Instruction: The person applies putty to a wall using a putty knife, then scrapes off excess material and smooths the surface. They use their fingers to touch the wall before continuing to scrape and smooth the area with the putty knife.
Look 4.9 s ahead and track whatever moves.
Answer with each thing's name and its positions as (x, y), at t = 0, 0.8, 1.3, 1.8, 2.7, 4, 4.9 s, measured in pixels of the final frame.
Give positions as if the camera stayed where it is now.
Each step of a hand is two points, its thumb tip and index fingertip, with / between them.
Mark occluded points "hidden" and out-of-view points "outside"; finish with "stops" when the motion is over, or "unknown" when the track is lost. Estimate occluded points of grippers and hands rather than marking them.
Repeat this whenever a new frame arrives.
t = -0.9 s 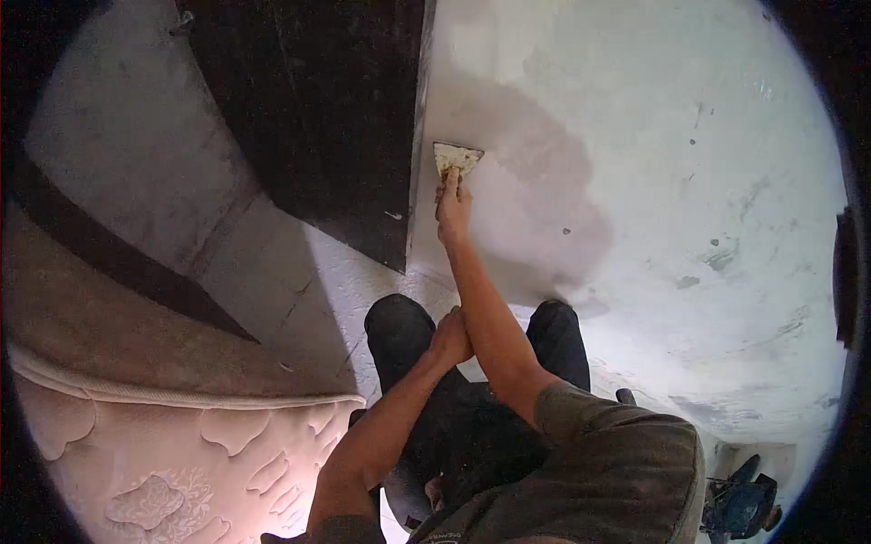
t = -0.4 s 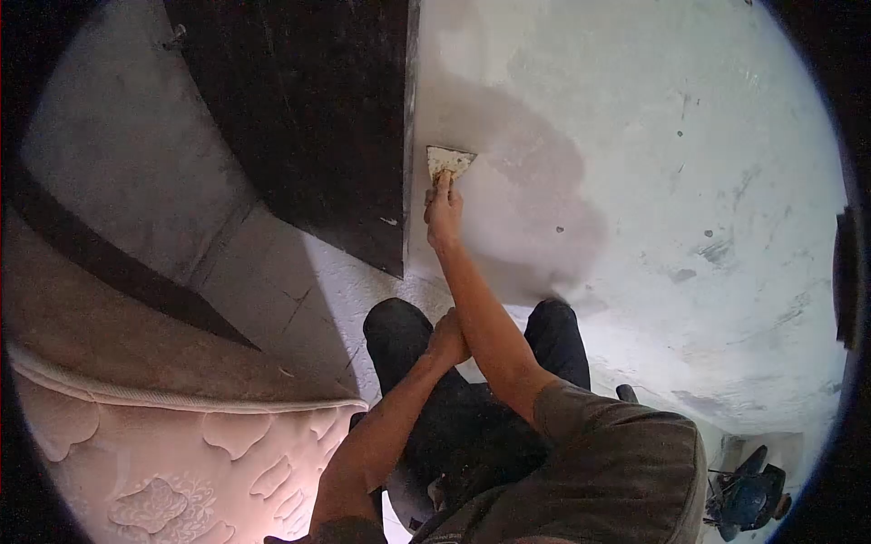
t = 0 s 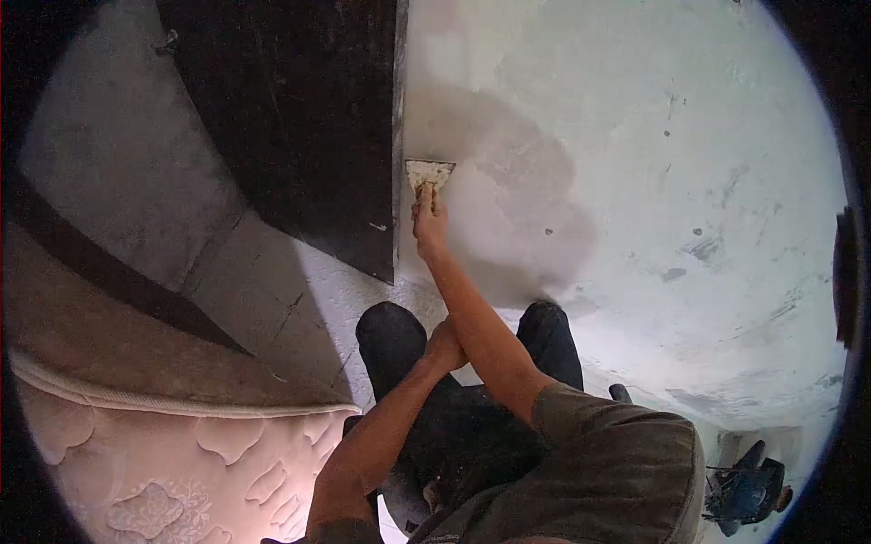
putty knife with wooden handle: (429, 182) (427, 175) (429, 176) (429, 178) (454, 166) (437, 166) (424, 166)
right hand: (428, 183)/(418, 197) (430, 176)/(415, 185) (429, 175)/(416, 185) (433, 176)/(418, 186) (453, 167)/(435, 181) (438, 167)/(420, 178) (430, 165)/(404, 181)

